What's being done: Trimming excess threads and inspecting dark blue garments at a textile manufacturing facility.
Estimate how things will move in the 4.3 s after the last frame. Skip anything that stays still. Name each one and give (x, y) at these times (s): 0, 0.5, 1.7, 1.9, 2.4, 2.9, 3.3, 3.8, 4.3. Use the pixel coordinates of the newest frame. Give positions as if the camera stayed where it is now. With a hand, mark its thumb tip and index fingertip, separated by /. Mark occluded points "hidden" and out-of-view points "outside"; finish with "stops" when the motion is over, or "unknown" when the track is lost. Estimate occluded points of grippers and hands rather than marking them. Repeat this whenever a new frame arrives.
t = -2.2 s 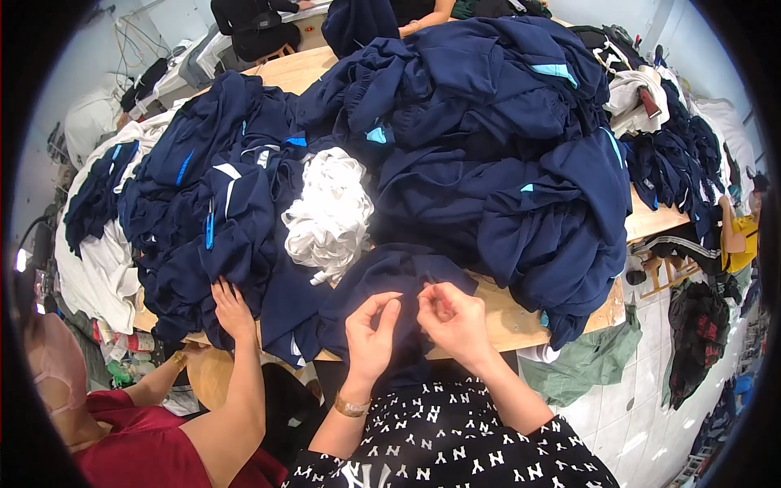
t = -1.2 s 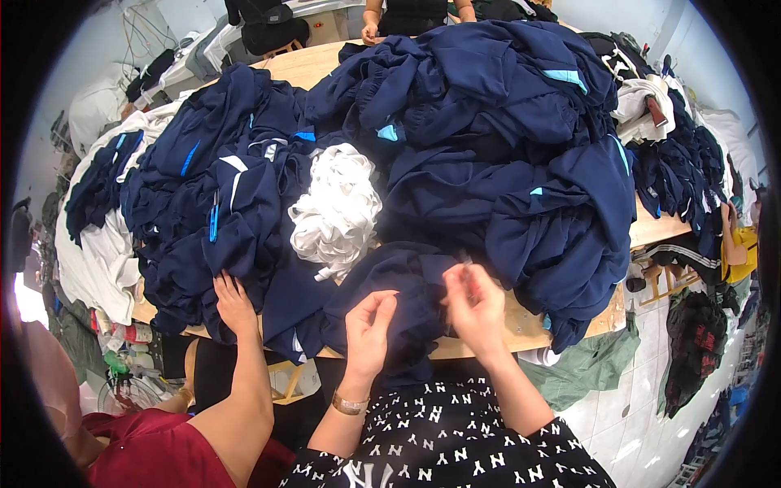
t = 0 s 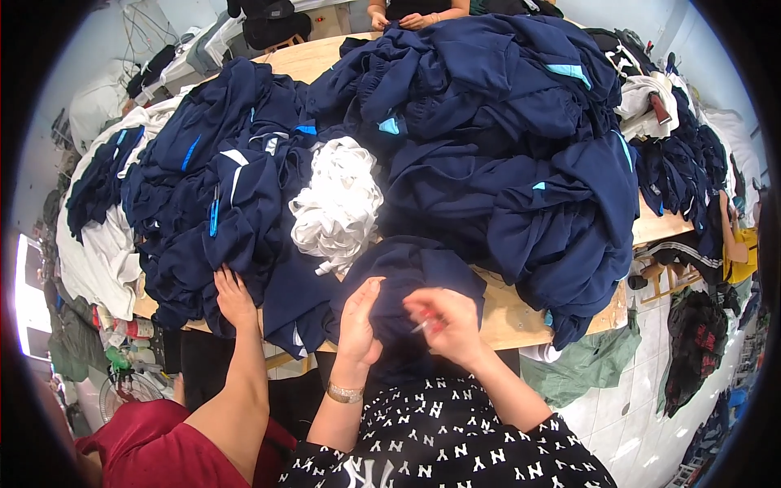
red-handled thread snips: (428, 323) (467, 302) (459, 302) (469, 299) (436, 326) (412, 330) (435, 332) (451, 319) (429, 299)
left hand: (375, 283)/(391, 282) (376, 283)/(392, 282) (384, 293)/(397, 287) (381, 291)/(397, 283) (395, 300)/(397, 291) (403, 303)/(402, 304) (388, 299)/(396, 293) (387, 297)/(399, 287) (368, 292)/(386, 283)
right hand: (414, 312)/(411, 299) (434, 286)/(438, 276) (435, 292)/(434, 277) (442, 286)/(441, 277) (433, 303)/(431, 287) (422, 308)/(419, 287) (422, 311)/(427, 290) (434, 293)/(439, 283) (417, 311)/(443, 305)

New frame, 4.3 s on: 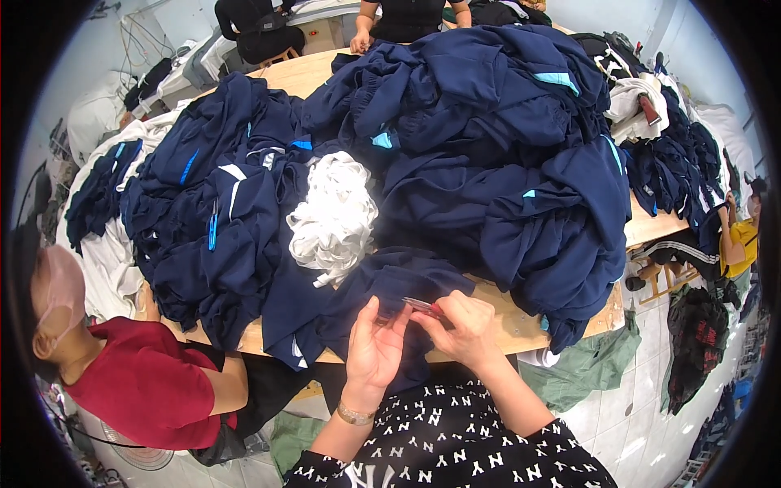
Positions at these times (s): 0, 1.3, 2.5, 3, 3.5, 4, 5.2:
red-handled thread snips: (426, 307) (422, 309) (426, 309) (430, 305) (427, 305) (425, 307) (419, 332)
left hand: (366, 302)/(384, 293) (375, 303)/(395, 296) (387, 309)/(394, 305) (389, 308)/(394, 311) (369, 300)/(388, 291) (376, 302)/(387, 299) (386, 305)/(391, 302)
right hand: (414, 320)/(440, 313) (412, 323)/(439, 316) (416, 323)/(444, 314) (419, 320)/(446, 310) (420, 319)/(445, 312) (418, 320)/(445, 313) (417, 310)/(419, 292)

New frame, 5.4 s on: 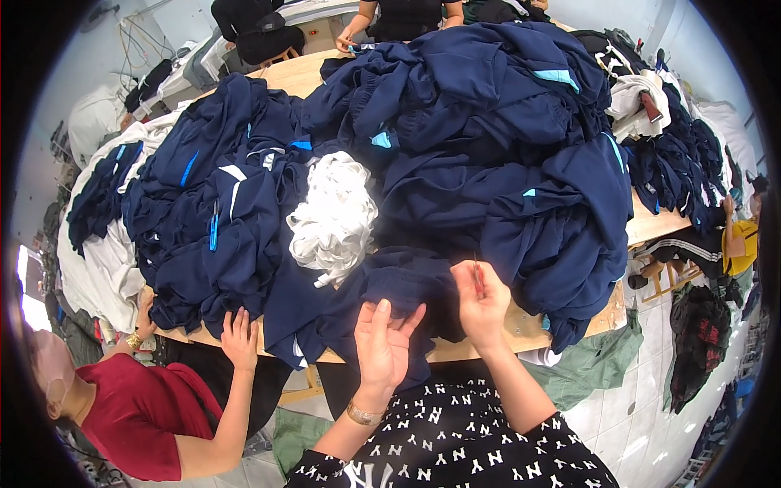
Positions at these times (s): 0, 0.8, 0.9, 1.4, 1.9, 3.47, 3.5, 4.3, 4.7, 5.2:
navy blue garment: (400, 293) (412, 294) (413, 300) (398, 297) (397, 299) (396, 306) (398, 306) (391, 313) stops
red-handled thread snips: (478, 281) (471, 257) (463, 255) (452, 286) (461, 278) (446, 280) (445, 285) (441, 300) (432, 306) (427, 322)
left hand: (381, 303)/(391, 296) (410, 308)/(400, 302) (422, 312)/(414, 280) (414, 311)/(407, 299) (410, 303)/(406, 301) (405, 309)/(399, 288) (406, 309)/(402, 288) (405, 318)/(404, 301) (409, 320)/(408, 303) (414, 317)/(403, 294)
right hand: (448, 276)/(450, 272) (447, 265)/(447, 274) (443, 261)/(438, 270) (421, 296)/(419, 276) (422, 300)/(418, 281) (423, 298)/(421, 287) (421, 303)/(419, 292) (438, 313)/(465, 296) (432, 319)/(459, 300) (429, 317)/(422, 296)

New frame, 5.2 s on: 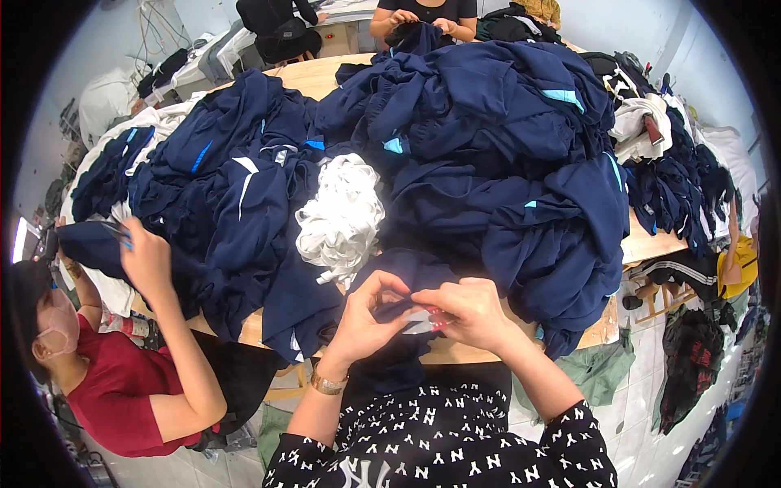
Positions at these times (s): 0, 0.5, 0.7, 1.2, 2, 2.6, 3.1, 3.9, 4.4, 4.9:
navy blue garment: (395, 311) (396, 311) (395, 310) (402, 312) (416, 308) (410, 307) (400, 303) (402, 298) stops
red-handled thread snips: (427, 321) (429, 281) (428, 280) (439, 302) (476, 272) (472, 273) (454, 289) (437, 321) stops
left hand: (414, 316)/(405, 292) (414, 314)/(407, 295) (410, 307)/(406, 297) (403, 299)/(403, 295) (402, 307)/(401, 310) (402, 306)/(400, 309) (402, 307)/(401, 311) (404, 322)/(402, 319) (403, 318)/(402, 320) (408, 315)/(406, 319)
right hand: (429, 317)/(424, 295) (413, 295)/(412, 297) (413, 296)/(413, 296) (416, 316)/(425, 303) (471, 282)/(471, 299) (471, 290)/(475, 302) (438, 310)/(447, 306) (432, 335)/(458, 320) (432, 339)/(458, 323) (429, 336)/(450, 320)

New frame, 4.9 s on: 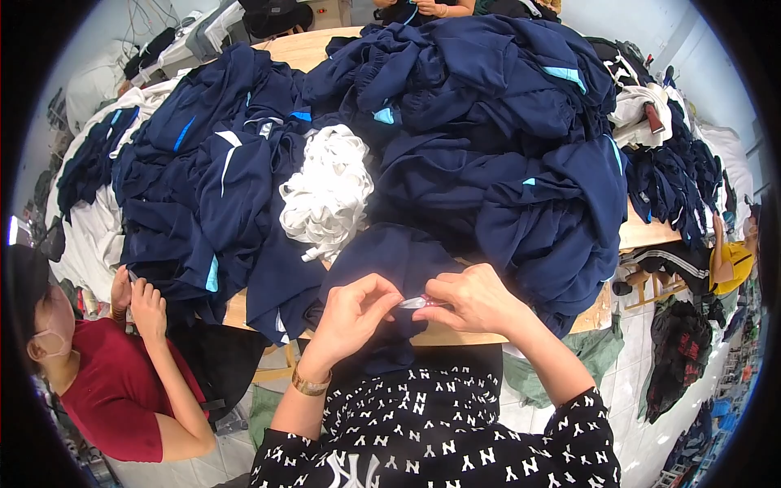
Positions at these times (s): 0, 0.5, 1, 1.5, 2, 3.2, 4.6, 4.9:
navy blue garment: (390, 271) (390, 270) (391, 269) (375, 291) (387, 287) (382, 284) (383, 279) (390, 274)
red-handled thread snips: (423, 303) (426, 300) (428, 304) (443, 273) (454, 260) (469, 206) (454, 280) (475, 251)
left hand: (398, 295)/(396, 299) (399, 295)/(397, 299) (402, 295)/(398, 298) (310, 269)/(318, 273) (350, 321)/(346, 312) (298, 236)/(324, 252) (318, 268)/(315, 264) (328, 266)/(321, 256)
right hand: (420, 317)/(442, 300) (422, 318)/(445, 299) (422, 319)/(447, 302) (422, 299)/(448, 274) (436, 287)/(452, 271) (436, 231)/(463, 231) (455, 276)/(460, 268) (463, 249)/(473, 248)

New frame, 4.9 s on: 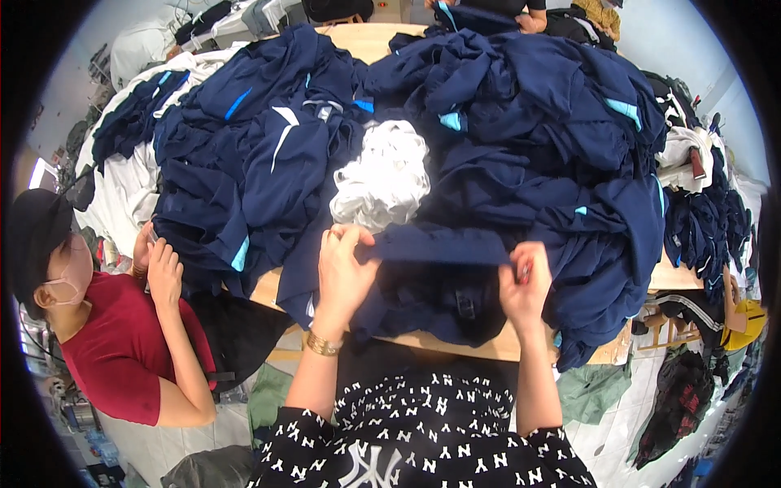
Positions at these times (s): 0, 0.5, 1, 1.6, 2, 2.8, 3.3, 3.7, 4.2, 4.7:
navy blue garment: (433, 278) (424, 283) (414, 287) (428, 290) (425, 277) (425, 267) (435, 272) stops
red-handled thread snips: (519, 268) (531, 219) (438, 261) (452, 226) (445, 313) (470, 298) (493, 301) (484, 313) (483, 312) (477, 330)
left hand: (371, 260)/(366, 248) (353, 254)/(369, 243) (376, 251)/(394, 249) (375, 281)/(362, 277) (369, 274)/(383, 284) (406, 278)/(419, 253) (416, 281)/(416, 260) (421, 280)/(431, 269) (420, 279)/(433, 271) (415, 277)/(428, 271)
right hand: (507, 264)/(518, 265) (494, 238)/(518, 238) (409, 268)/(430, 258) (436, 232)/(454, 235) (427, 323)/(449, 311) (434, 284)/(449, 270) (466, 291)/(467, 289) (455, 293)/(460, 282) (458, 290)/(463, 276) (457, 306)/(463, 298)

